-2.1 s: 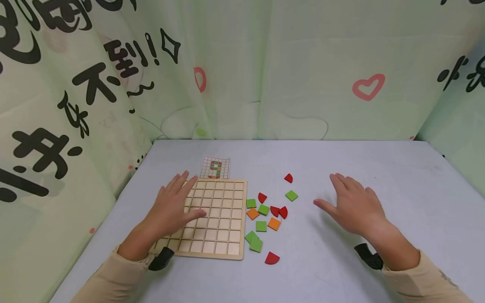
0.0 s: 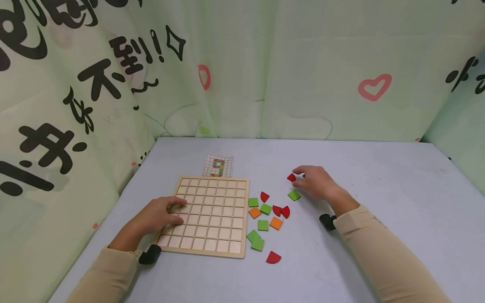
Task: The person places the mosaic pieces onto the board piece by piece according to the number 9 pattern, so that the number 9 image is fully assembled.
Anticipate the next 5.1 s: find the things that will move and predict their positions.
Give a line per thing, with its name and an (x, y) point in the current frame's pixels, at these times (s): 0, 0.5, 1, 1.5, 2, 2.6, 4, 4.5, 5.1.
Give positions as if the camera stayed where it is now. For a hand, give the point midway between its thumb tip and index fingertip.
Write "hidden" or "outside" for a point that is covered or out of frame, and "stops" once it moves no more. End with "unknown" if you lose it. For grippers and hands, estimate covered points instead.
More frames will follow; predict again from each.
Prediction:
red quarter-circle piece: (292, 178) (291, 177) (291, 177) (290, 178) (290, 178) (288, 177) (273, 174) (264, 176) (248, 179)
right hand: (299, 177) (297, 177) (297, 177) (297, 177) (296, 177) (294, 178) (278, 174) (268, 176) (253, 179)

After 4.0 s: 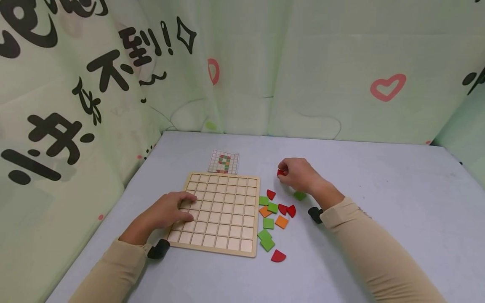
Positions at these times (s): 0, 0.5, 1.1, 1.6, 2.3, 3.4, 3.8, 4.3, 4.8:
red quarter-circle piece: (280, 173) (271, 174) (254, 177) (246, 180) (237, 183) (233, 186) (232, 187) stops
right hand: (285, 173) (275, 174) (260, 177) (251, 180) (243, 184) stops

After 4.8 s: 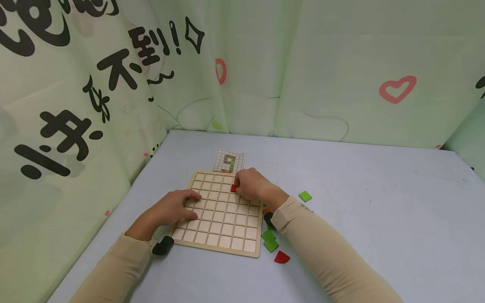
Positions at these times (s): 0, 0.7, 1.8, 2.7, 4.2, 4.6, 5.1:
right hand: (244, 186) (245, 188) (248, 190) (271, 196) stops

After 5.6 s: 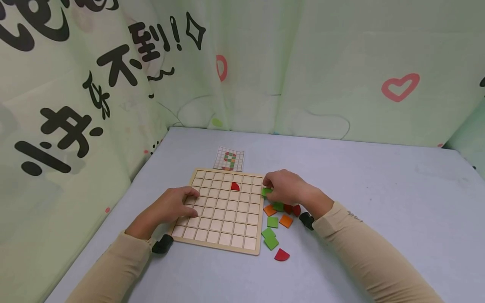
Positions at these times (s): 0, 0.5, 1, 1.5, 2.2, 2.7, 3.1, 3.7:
green square piece: (266, 192) (260, 190) (253, 188) (247, 186) (240, 184) (235, 183) (232, 183) (229, 183)
right hand: (272, 189) (265, 187) (259, 185) (254, 183) (246, 181) (242, 180) stops

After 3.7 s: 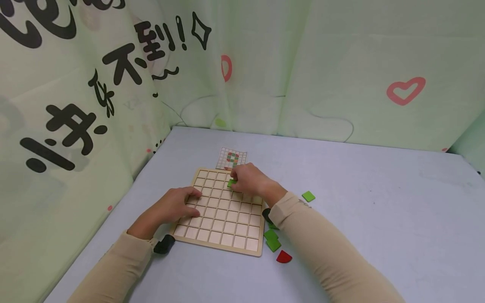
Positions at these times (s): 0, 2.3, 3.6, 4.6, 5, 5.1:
right hand: (244, 181) (234, 185) (231, 185) (247, 178) (265, 181) (270, 182)

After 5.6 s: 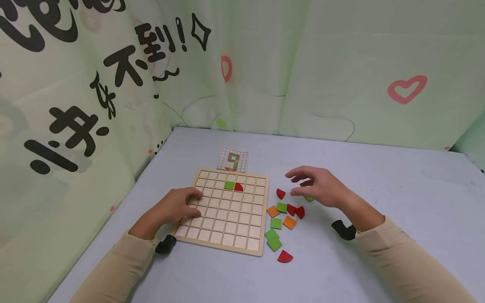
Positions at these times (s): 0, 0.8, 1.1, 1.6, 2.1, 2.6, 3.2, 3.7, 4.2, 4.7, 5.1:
green square piece: (309, 199) (309, 199) (309, 199) (309, 197) (308, 198) (308, 197) (307, 196) (305, 190) (278, 179) (249, 177) (237, 180)
right hand: (294, 183) (310, 190) (312, 191) (313, 194) (314, 196) (314, 195) (312, 195) (310, 188) (285, 177) (256, 176) (246, 178)

